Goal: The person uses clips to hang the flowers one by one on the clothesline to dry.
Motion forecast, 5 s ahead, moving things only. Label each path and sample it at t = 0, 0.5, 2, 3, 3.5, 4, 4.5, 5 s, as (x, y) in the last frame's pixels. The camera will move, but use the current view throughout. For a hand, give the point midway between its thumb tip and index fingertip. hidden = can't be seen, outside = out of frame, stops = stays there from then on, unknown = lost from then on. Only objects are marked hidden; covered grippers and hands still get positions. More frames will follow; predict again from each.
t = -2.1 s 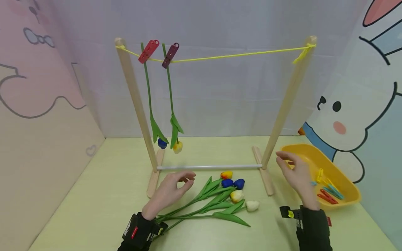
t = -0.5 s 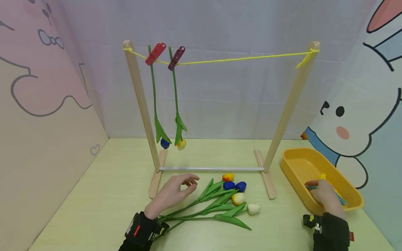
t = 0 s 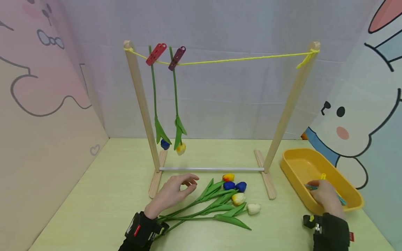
light blue clothespin: (313, 188) (318, 179) (285, 156) (260, 158) (264, 158) (265, 158) (268, 157) (269, 160)
orange-red tulip: (197, 201) (197, 201) (197, 201) (197, 201) (196, 201) (195, 196) (194, 193) (193, 184)
left hand: (197, 184) (197, 184) (188, 194) (184, 211) (183, 208) (183, 205) (182, 201) (182, 188)
right hand: (309, 189) (313, 176) (287, 152) (264, 157) (268, 155) (270, 156) (274, 154) (274, 156)

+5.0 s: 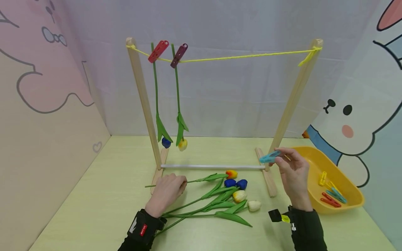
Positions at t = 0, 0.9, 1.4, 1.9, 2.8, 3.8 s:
light blue clothespin: (270, 158) (273, 159) (267, 156) (270, 149) (266, 136) (235, 77)
orange-red tulip: (195, 181) (194, 168) (194, 164) (191, 161) (193, 151) (196, 122)
left hand: (183, 185) (189, 170) (189, 165) (186, 162) (192, 152) (194, 121)
right hand: (275, 154) (278, 152) (273, 150) (277, 149) (273, 135) (242, 77)

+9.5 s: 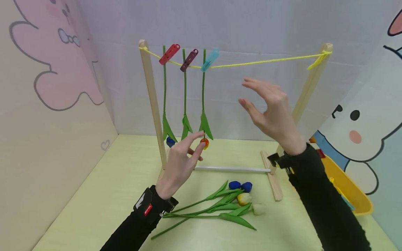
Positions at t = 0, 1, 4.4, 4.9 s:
yellow clothespin: hidden (331, 183) (326, 168) (286, 162)

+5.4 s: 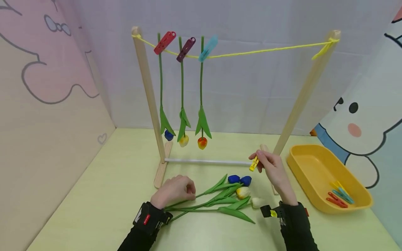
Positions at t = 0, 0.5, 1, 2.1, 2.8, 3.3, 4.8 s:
yellow clothespin: (255, 163) (259, 164) (260, 162) (267, 161) (268, 161) (268, 161) (266, 151)
blue tulip: (201, 195) (202, 194) (201, 187) (199, 164) (197, 160) (194, 154) (182, 155)
left hand: (194, 197) (189, 200) (189, 192) (187, 168) (185, 158) (183, 154) (174, 153)
right hand: (254, 155) (258, 156) (260, 155) (268, 154) (268, 153) (269, 153) (272, 148)

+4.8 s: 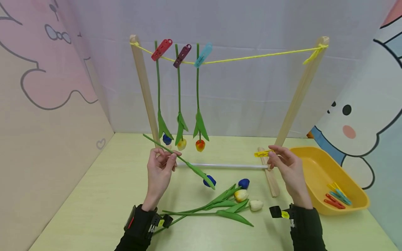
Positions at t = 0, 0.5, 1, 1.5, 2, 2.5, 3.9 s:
yellow clothespin: (263, 153) (263, 151) (269, 148) (274, 137) (270, 104) (262, 86) (237, 51)
blue tulip: (180, 158) (180, 157) (182, 158) (184, 159) (193, 152) (199, 138) (219, 101)
left hand: (171, 156) (175, 154) (179, 155) (181, 155) (193, 146) (200, 135) (220, 93)
right hand: (268, 150) (268, 152) (275, 147) (278, 134) (277, 102) (267, 84) (241, 44)

